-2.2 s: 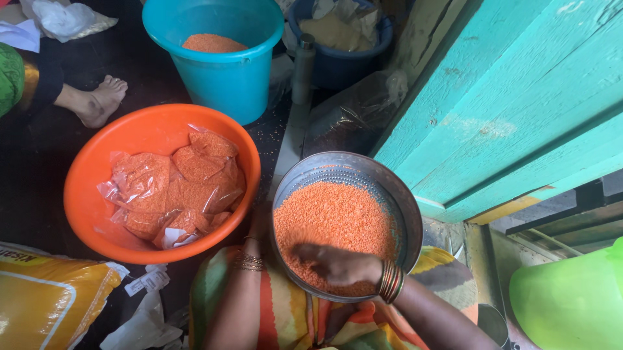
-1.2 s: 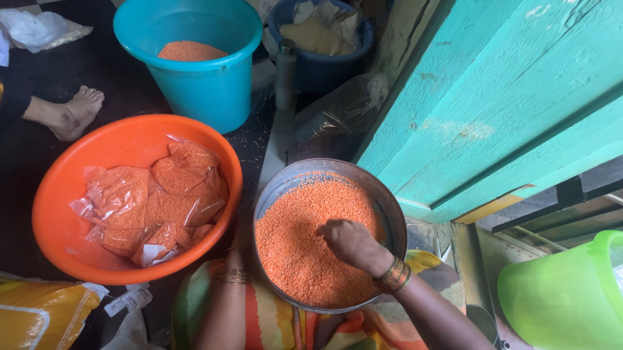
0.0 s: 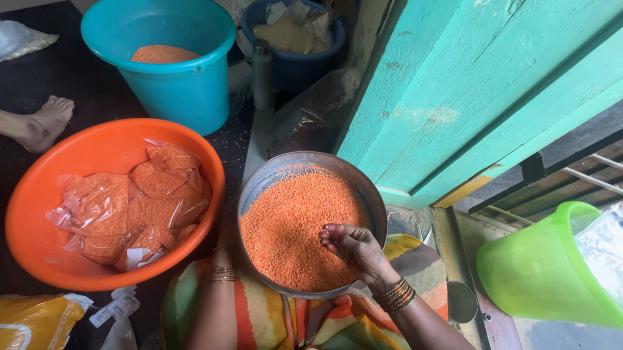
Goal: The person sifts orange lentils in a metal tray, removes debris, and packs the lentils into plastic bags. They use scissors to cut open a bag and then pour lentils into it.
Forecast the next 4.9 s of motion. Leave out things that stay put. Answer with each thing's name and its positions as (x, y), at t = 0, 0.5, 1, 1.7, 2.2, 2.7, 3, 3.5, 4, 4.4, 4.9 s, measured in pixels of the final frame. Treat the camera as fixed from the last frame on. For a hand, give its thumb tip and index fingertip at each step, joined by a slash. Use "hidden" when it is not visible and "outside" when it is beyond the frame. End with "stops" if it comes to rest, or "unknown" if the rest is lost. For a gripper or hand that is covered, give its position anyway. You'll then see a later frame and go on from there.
left hand: (240, 204)/(245, 201) (238, 204)/(244, 200) (223, 201)/(231, 191) (238, 216)/(240, 192) (234, 209)/(238, 187) stops
right hand: (338, 235)/(326, 229) (346, 237)/(336, 227) (368, 222)/(364, 213) (308, 243)/(305, 239) (328, 232)/(319, 227) (306, 243)/(307, 241) (308, 239)/(307, 239) (338, 241)/(327, 239) (336, 243)/(325, 239) (337, 249)/(329, 240) (316, 263)/(319, 262)

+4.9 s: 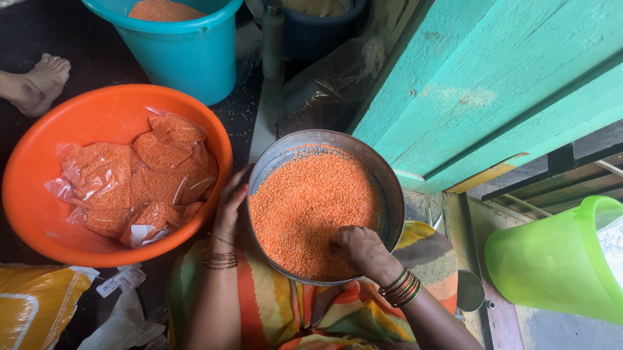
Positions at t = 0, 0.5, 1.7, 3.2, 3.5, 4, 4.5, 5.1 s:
right hand: (332, 247)/(336, 246) (397, 211)/(394, 205) (375, 235)/(361, 233) (406, 165)/(402, 156) (381, 169)/(375, 162) (316, 196)/(320, 190) (349, 193)/(347, 190) (362, 206)/(354, 200)

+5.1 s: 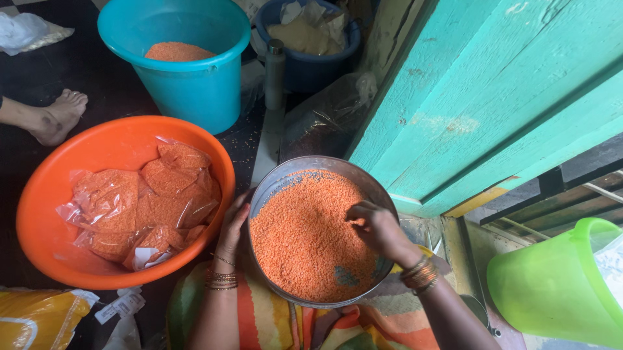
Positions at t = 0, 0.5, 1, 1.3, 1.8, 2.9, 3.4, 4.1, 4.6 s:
right hand: (356, 224)/(348, 219) (316, 219)/(318, 214) (354, 222)/(350, 219) (371, 229)/(361, 225) (365, 244)/(360, 238) (287, 287)/(263, 254) (345, 231)/(335, 229) (265, 242)/(254, 209) (347, 264)/(328, 242)

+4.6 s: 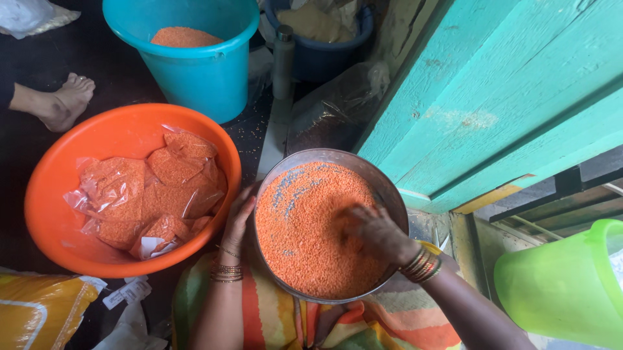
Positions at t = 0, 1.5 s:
right hand: (358, 260)/(338, 238) (361, 230)/(348, 222)

